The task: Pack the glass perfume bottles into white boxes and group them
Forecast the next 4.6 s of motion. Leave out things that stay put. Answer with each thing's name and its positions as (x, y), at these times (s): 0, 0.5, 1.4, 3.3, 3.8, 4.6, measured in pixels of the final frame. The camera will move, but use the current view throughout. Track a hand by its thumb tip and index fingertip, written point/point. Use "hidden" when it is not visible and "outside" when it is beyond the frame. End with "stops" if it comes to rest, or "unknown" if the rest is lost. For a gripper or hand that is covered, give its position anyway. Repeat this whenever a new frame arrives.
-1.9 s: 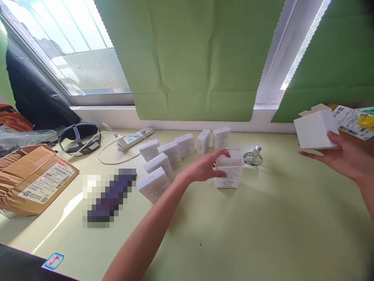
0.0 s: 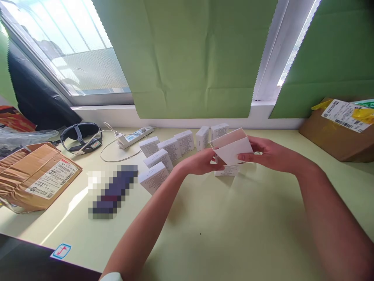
white perfume box with flap lid: (227, 169) (227, 169) (226, 169) hidden (225, 169) (228, 161)
white cardboard insert: (232, 148) (230, 148) (229, 149) (227, 150) (225, 156) hidden
left hand: (226, 167)/(228, 164) (230, 166)/(236, 156) (230, 162)/(233, 155) unknown
right hand: (240, 159)/(230, 141) (236, 158)/(229, 149) (239, 153)/(233, 146) (237, 158)/(235, 152) (233, 159)/(232, 158) (237, 158)/(236, 163)

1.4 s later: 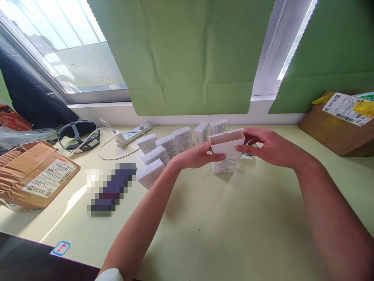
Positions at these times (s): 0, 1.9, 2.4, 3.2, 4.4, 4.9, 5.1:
round glass perfume bottle: (248, 154) hidden hidden hidden (249, 150) (253, 141) (249, 133)
white perfume box with flap lid: (224, 165) hidden (223, 165) (227, 158) (224, 160) (226, 161) (228, 162)
white cardboard insert: (227, 145) (226, 146) (223, 153) hidden hidden hidden hidden
right hand: (238, 149)/(231, 142) (235, 154)/(234, 148) (231, 155)/(231, 154) (236, 154)/(235, 159) (253, 146)/(253, 138) (254, 144)/(255, 139) (254, 136)/(251, 128)

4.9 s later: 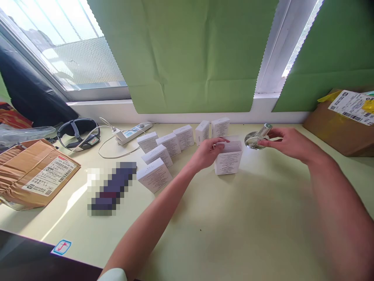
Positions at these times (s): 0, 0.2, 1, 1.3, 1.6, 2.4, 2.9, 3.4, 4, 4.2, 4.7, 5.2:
round glass perfume bottle: (257, 140) (254, 131) (233, 147) (233, 148) (232, 149) (232, 153) stops
left hand: (226, 145)/(230, 145) (226, 147)/(231, 145) (225, 144)/(237, 140) (228, 145)/(238, 143) (225, 145)/(232, 141) (236, 156)/(233, 160) (229, 155)/(236, 145) (230, 150)/(232, 149) (226, 154)/(233, 143) (228, 154)/(235, 144) (234, 154)/(236, 145) (234, 156)/(238, 148)
right hand: (258, 143)/(258, 138) (258, 135)/(255, 127) (237, 151)/(241, 151) (232, 155)/(240, 155) (233, 157)/(237, 156) (238, 159)/(231, 136) (246, 149)/(236, 142) (246, 154)/(234, 149) (243, 159)/(232, 153) (240, 156)/(231, 153) (234, 150)/(232, 155) (237, 146)/(227, 149)

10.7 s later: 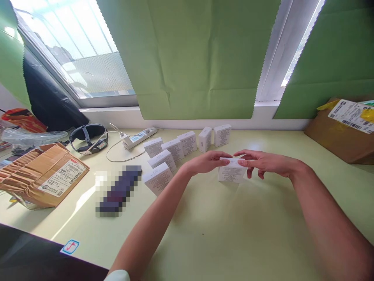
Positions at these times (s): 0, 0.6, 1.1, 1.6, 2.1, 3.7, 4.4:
white perfume box with flap lid: (231, 170) (231, 170) (220, 160) stops
white perfume box: (153, 147) (153, 147) (153, 147) (153, 147) (154, 146) (168, 139) (170, 140)
white perfume box: (222, 135) (222, 135) (222, 135) (222, 135) (227, 138) (246, 154) (253, 157)
left hand: (232, 162)/(235, 158) (226, 167)/(229, 155) (215, 158)/(215, 146) (121, 145)/(131, 141) (148, 148)/(150, 146) (163, 148)/(164, 143) (154, 143)/(158, 142)
right hand: (239, 163)/(233, 158) (241, 170)/(235, 164) (230, 160)/(225, 147) (225, 137)/(228, 122) (228, 137)/(229, 133) (249, 155)/(251, 149) (253, 161)/(257, 141)

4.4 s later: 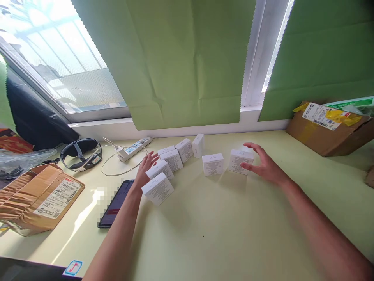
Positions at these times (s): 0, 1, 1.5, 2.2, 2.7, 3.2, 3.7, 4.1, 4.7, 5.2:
white perfume box with flap lid: (213, 164) (225, 173) stops
white perfume box: (158, 189) (174, 189) (198, 180) stops
white perfume box: (160, 169) (180, 171) (204, 166) stops
white perfume box: (172, 159) (172, 159) (172, 159) (175, 164) (193, 160) (194, 157) stops
white perfume box: (185, 150) (185, 150) (185, 150) (187, 149) (212, 151) stops
white perfume box: (198, 145) (198, 145) (198, 145) (200, 147) (232, 149) stops
left hand: (151, 154)/(155, 153) (178, 186)/(171, 170) (185, 166)/(179, 149) (186, 151)/(181, 149) (209, 153)/(207, 146) (196, 144)/(194, 138) (177, 158)/(180, 152) (184, 160)/(185, 152) stops
right hand: (242, 164)/(244, 145) (228, 171)/(228, 163) (250, 153)/(248, 140) (202, 144)/(199, 140) (232, 148)/(232, 144) (236, 138)/(235, 139) (269, 158)/(263, 158) (256, 165)/(252, 162) (246, 169)/(244, 163) (251, 166)/(248, 164)

